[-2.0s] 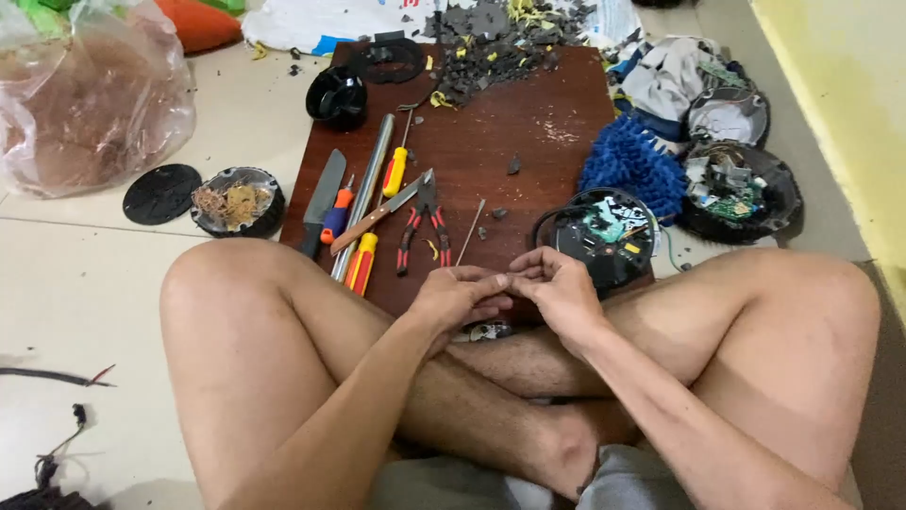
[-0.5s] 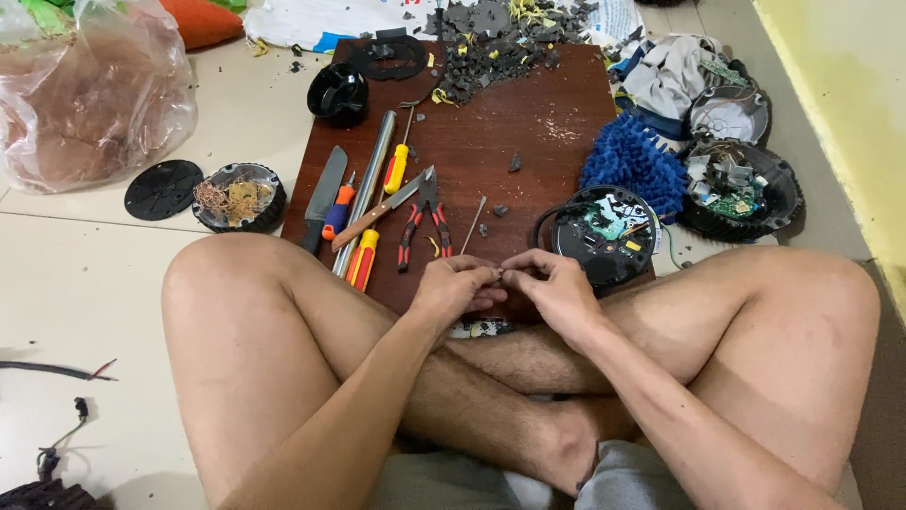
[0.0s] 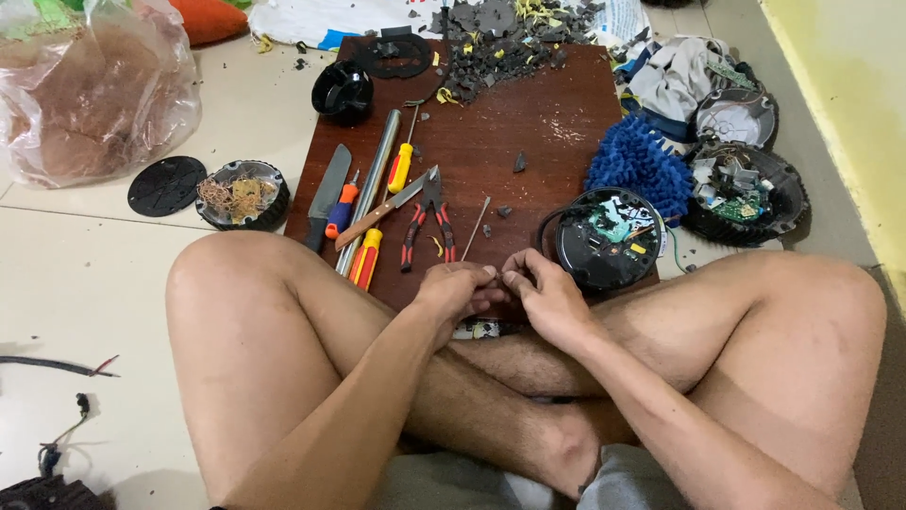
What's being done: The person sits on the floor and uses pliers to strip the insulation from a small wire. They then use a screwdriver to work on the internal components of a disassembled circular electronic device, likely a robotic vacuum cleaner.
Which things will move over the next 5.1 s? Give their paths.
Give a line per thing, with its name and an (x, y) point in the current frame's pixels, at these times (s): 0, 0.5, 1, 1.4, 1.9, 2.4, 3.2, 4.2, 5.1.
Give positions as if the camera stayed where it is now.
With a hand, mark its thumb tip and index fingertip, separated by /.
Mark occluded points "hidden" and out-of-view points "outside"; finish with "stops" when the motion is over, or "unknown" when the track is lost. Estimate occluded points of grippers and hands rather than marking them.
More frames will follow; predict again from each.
red and black pliers: (429, 217) (429, 217) (429, 217) (429, 217) (437, 204) (439, 225) (489, 261) (489, 258) (508, 231)
small coiled copper wire: (500, 276) (503, 264) (500, 271) (500, 277) (520, 252) (531, 243) (536, 241) (536, 238) (523, 177)
left hand: (494, 270)/(492, 272) (493, 260)/(493, 265) (500, 268)/(498, 280) (497, 275)/(504, 289) (457, 238)/(410, 224) (425, 237)/(410, 236) (458, 282)/(458, 266) (456, 281)/(460, 263) (511, 261)/(491, 254)
right hand: (511, 275)/(502, 273) (514, 262)/(506, 265) (507, 274)/(504, 266) (511, 271)/(508, 267) (521, 261)/(516, 253) (534, 251)/(533, 245) (535, 246)/(538, 241) (534, 246)/(538, 240) (463, 294)/(476, 261)

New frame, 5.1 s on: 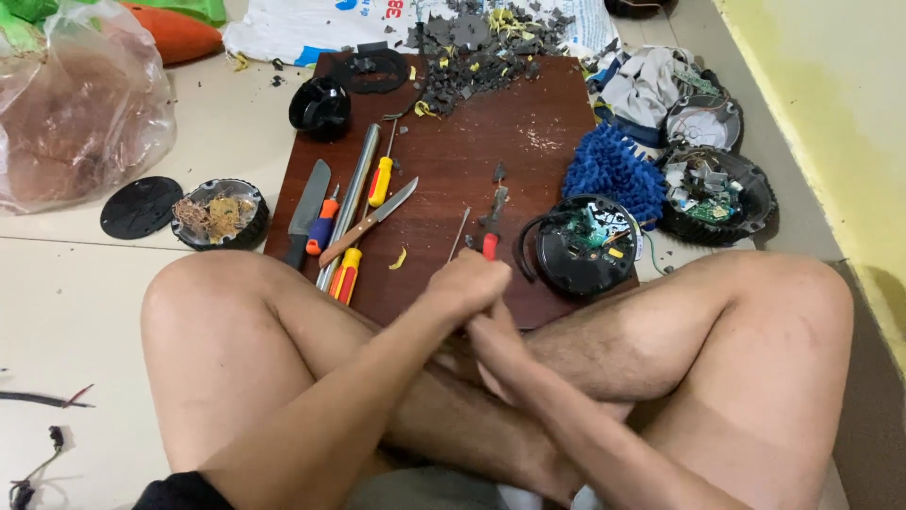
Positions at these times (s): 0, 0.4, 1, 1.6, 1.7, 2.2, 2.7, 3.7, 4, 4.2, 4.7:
red and black pliers: (488, 244) (491, 257) (489, 268) (498, 267) (498, 267) (498, 269) (500, 269) (502, 271) (503, 271) (491, 262) (456, 338)
small coiled copper wire: (501, 190) (504, 212) (535, 230) (544, 240) (544, 240) (538, 241) (538, 240) (538, 239) (534, 236) hidden hidden
left hand: (493, 273)/(473, 266) (488, 291)/(465, 283) (472, 300)/(457, 281) (478, 299)/(465, 267) (481, 302)/(465, 263) (481, 301)/(465, 266) (485, 302)/(471, 277) (491, 301)/(474, 282) (501, 285)/(473, 287) (500, 287)/(476, 293) (506, 278)/(501, 316)
right hand: (447, 308)/(459, 274) (417, 322)/(427, 288) (535, 240)/(527, 237) (527, 251)/(525, 250) (528, 252)/(526, 251) (527, 253)/(522, 255) (527, 253)/(524, 256) (529, 252)/(523, 254) (527, 254)/(521, 254) (501, 273)/(489, 275) (462, 314)/(446, 313)

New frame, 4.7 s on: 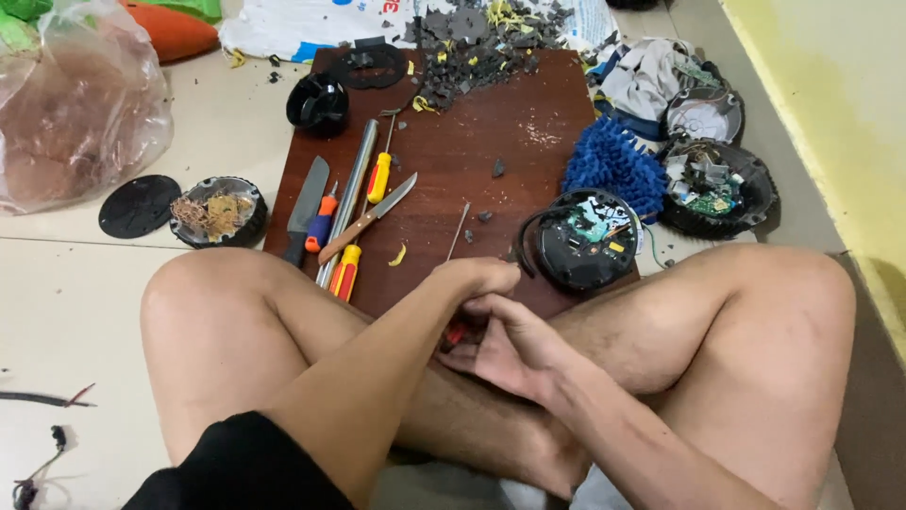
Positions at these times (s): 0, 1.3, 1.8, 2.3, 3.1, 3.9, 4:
red and black pliers: (457, 330) (470, 290) (459, 272) (406, 251) (405, 260) stops
small coiled copper wire: hidden (527, 232) (528, 246) (510, 258) (479, 277) (476, 269) (472, 272)
left hand: (507, 270)/(502, 308) (494, 303)/(491, 307) (476, 290)/(476, 297) (405, 257)/(387, 249) (467, 279)/(475, 271) (468, 269)/(473, 276) (469, 270)/(474, 276)
right hand: (463, 306)/(447, 306) (518, 234)/(522, 247) (533, 242)/(529, 244) (472, 268)/(480, 257) (486, 285)/(489, 280) (478, 271)/(474, 271) (475, 277)/(475, 283)

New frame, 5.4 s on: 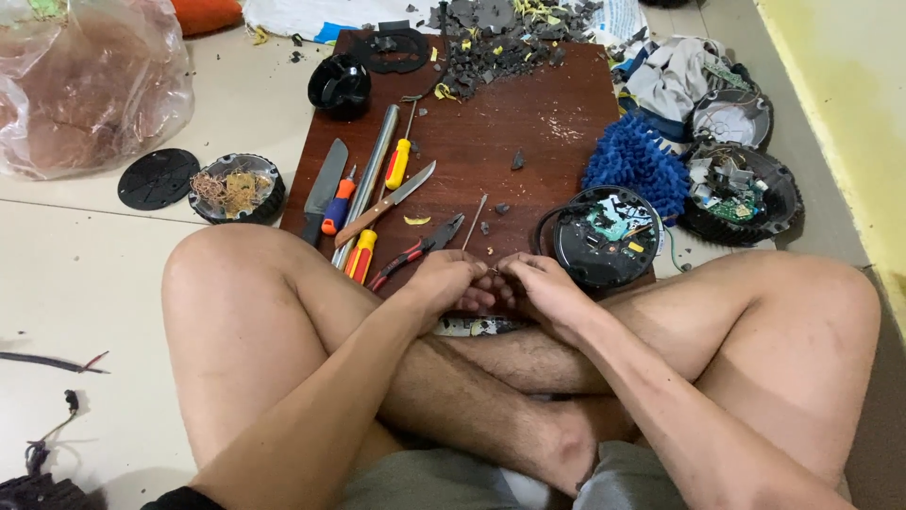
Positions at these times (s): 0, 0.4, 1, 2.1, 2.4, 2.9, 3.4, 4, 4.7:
small coiled copper wire: (490, 251) (490, 251) (490, 251) (490, 251) (490, 251) (490, 257) (491, 263) (498, 271) (497, 270)
left hand: (485, 267)/(487, 269) (490, 268)/(494, 274) (493, 266)/(490, 264) (493, 278)/(493, 283) (500, 276)/(495, 274) (300, 160)/(313, 159) (474, 257)/(471, 249) (495, 276)/(495, 269) (493, 273)/(491, 269)
right hand: (497, 268)/(491, 275) (502, 257)/(497, 259) (512, 250)/(510, 259) (499, 262)/(494, 259) (498, 263)/(496, 261) (488, 263)/(487, 255) (493, 266)/(491, 260) (499, 274)/(498, 272) (496, 271)/(494, 272)

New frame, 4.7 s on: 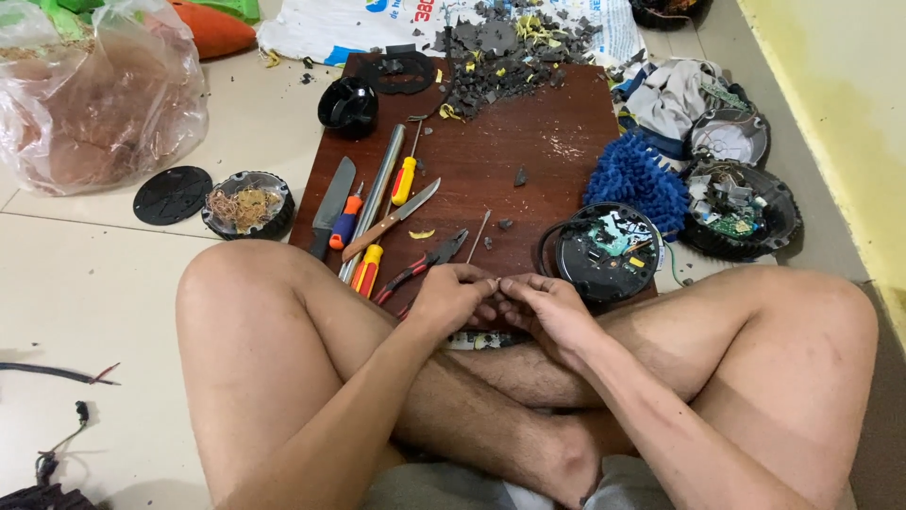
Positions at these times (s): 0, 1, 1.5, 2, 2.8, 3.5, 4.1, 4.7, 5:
left hand: (496, 287)/(494, 283) (496, 285)/(493, 291) (490, 291)/(488, 298) (498, 280)/(500, 291) (483, 287)/(479, 282) (492, 299)/(494, 306) (482, 284)/(483, 289) (495, 286)/(490, 274) (491, 289)/(490, 278)

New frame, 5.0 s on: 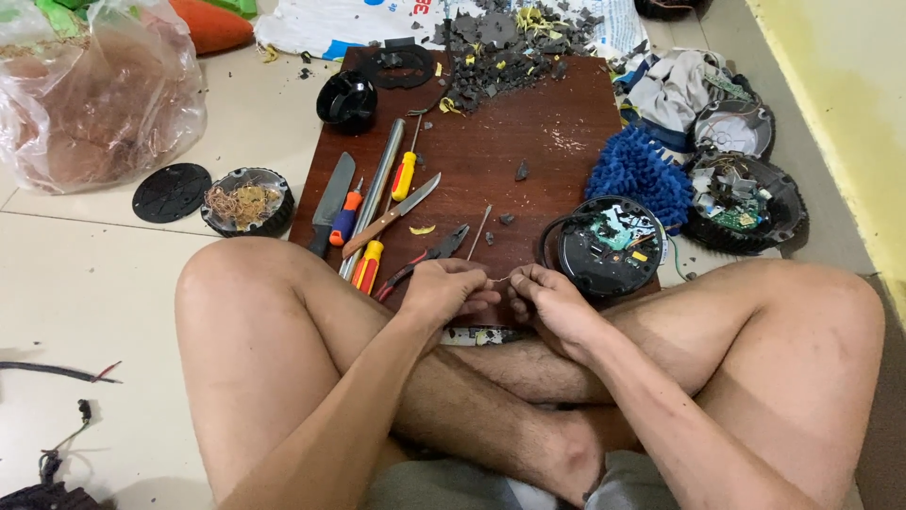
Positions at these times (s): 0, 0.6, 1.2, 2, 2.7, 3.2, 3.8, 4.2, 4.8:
small coiled copper wire: (500, 279) (499, 277) (501, 274) (503, 255) hidden hidden (506, 284) stops
left hand: (491, 284)/(490, 273) (488, 273)/(482, 273) (490, 262)/(477, 270) (468, 260)/(478, 256) (439, 251)/(449, 254) (430, 243)/(442, 246) (501, 287)/(500, 276) (498, 293)/(497, 281) (499, 297)/(502, 296)
right hand: (513, 277)/(506, 283) (512, 278)/(505, 283) (516, 275)/(509, 280) (528, 264)/(525, 265) (380, 194)/(382, 187) (328, 195)/(333, 194) (514, 287)/(506, 278) (507, 291)/(503, 284) (516, 290)/(505, 291)

